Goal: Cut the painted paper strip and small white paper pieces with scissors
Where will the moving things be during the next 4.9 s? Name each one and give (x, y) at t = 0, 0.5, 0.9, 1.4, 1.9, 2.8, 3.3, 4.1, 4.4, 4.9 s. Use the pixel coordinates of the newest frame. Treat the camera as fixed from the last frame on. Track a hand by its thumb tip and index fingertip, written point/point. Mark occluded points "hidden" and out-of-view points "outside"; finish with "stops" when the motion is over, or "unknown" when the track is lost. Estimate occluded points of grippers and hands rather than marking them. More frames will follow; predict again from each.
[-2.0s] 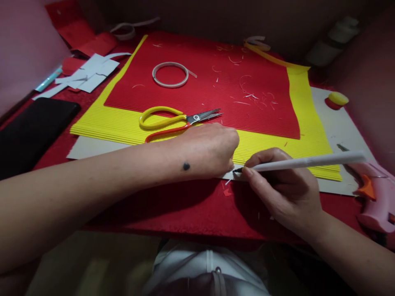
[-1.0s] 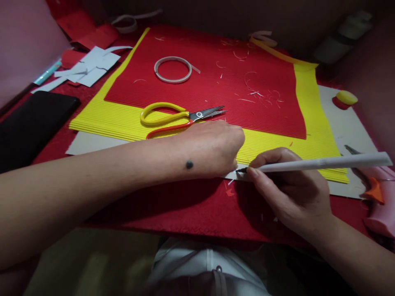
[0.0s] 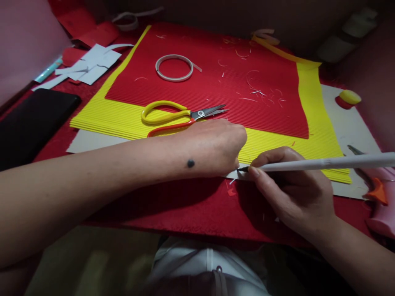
right hand: (251, 173)/(253, 173) (251, 172)/(254, 174) (252, 173)/(254, 173) (251, 173)/(253, 175) (253, 172)/(254, 173) (252, 174)/(254, 175) (257, 175)/(261, 176) (257, 176)/(261, 176) (253, 175)/(257, 176) (254, 174)/(258, 174)

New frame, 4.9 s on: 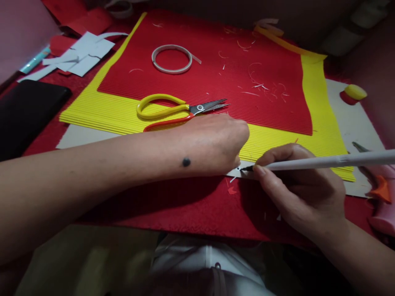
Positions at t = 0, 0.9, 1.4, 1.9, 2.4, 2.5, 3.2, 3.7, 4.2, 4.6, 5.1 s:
white marker pen: (318, 163) (318, 163) (316, 163) (316, 164) (316, 165) (318, 164) (326, 163) (327, 161) (336, 159) (338, 184) (292, 184)
left hand: (236, 157)/(231, 153) (235, 156)/(232, 154) (236, 158)/(232, 155) (235, 157)/(233, 154) (235, 157)/(232, 154) (235, 157)/(232, 155) (236, 157)/(231, 155) (235, 157)/(231, 154) (242, 153)/(228, 157) (210, 150)/(206, 152) (206, 156)/(201, 157)
right hand: (256, 172)/(260, 172) (257, 174)/(261, 173) (255, 172)/(260, 171) (256, 174)/(260, 173) (254, 174)/(259, 174) (257, 173)/(261, 174) (258, 174)/(262, 173) (263, 172)/(266, 172) (263, 171)/(268, 173) (252, 178)/(258, 177) (225, 180)/(228, 177)

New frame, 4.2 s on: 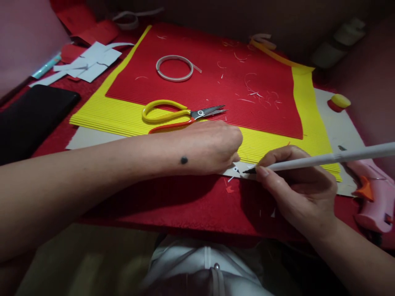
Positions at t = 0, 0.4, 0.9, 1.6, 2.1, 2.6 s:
white marker pen: (318, 160) (316, 179) (281, 180) (274, 178) stops
left hand: (239, 154)/(226, 159) (210, 151)/(206, 154) (206, 158)/(201, 158) (206, 157)/(206, 158) (205, 157)/(210, 157) (207, 159)/(211, 158)
right hand: (258, 171)/(262, 173) (247, 176)/(252, 175) (224, 178)/(227, 176) (220, 175)/(222, 171) stops

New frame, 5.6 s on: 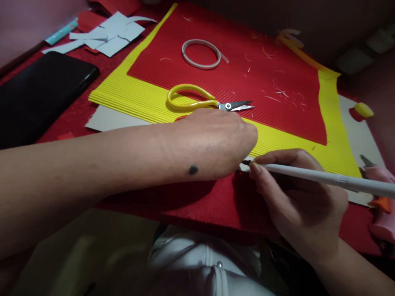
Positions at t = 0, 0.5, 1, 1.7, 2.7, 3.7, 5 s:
white marker pen: (320, 177) (317, 179) (319, 179) (341, 169) hidden (269, 107) (274, 111)
right hand: (253, 170)/(258, 167) (251, 172)/(256, 168) (256, 173)/(261, 168) (269, 168)/(275, 164) (271, 174)/(258, 166) (252, 177)/(240, 171) (252, 177)/(242, 172)

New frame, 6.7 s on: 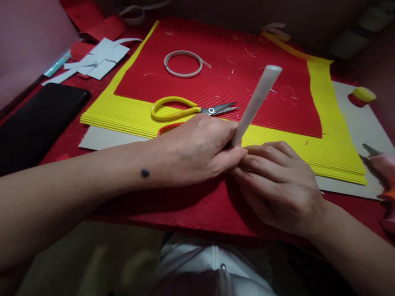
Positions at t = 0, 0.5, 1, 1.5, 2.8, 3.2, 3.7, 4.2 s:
white marker pen: (252, 111) (250, 110) (250, 110) (251, 111) (254, 109) (254, 108) (249, 91) (262, 148)
left hand: (242, 150)/(232, 157) (247, 149)/(231, 156) (245, 148)/(232, 156) (246, 149)/(232, 158) (244, 151)/(233, 157) (243, 152)/(232, 158) (245, 142)/(230, 151) (236, 140)/(226, 138)
right hand: (239, 180)/(230, 178) (239, 180)/(230, 175) (240, 178)/(231, 177) (239, 179)/(231, 174) (239, 179)/(231, 181) (239, 180)/(230, 181) (243, 180)/(229, 174) (249, 175)/(251, 127)

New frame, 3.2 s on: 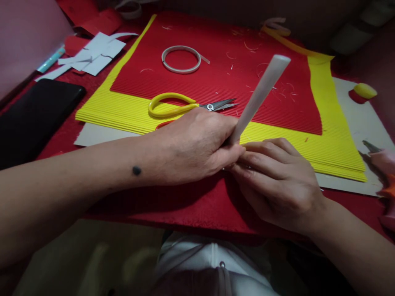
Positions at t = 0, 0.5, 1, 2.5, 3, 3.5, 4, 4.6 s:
white marker pen: (254, 104) (248, 85) (262, 145) (350, 85) (327, 102) outside hidden hidden
white marker cap: hidden hidden hidden (233, 112) (236, 124) (135, 7) hidden hidden
left hand: (243, 149)/(231, 155) (244, 138)/(230, 148) (235, 137)/(225, 134) (247, 122)/(246, 102) (246, 130)/(249, 118) (140, 22)/(140, 27) (112, 50)/(99, 47) (193, 107)/(183, 112)
right hand: (239, 178)/(229, 178) (243, 177)/(228, 171) (248, 172)/(251, 121) (367, 61)/(357, 84) (333, 85)/(326, 105) (298, 92)/(281, 86) (385, 85)/(368, 85) unknown

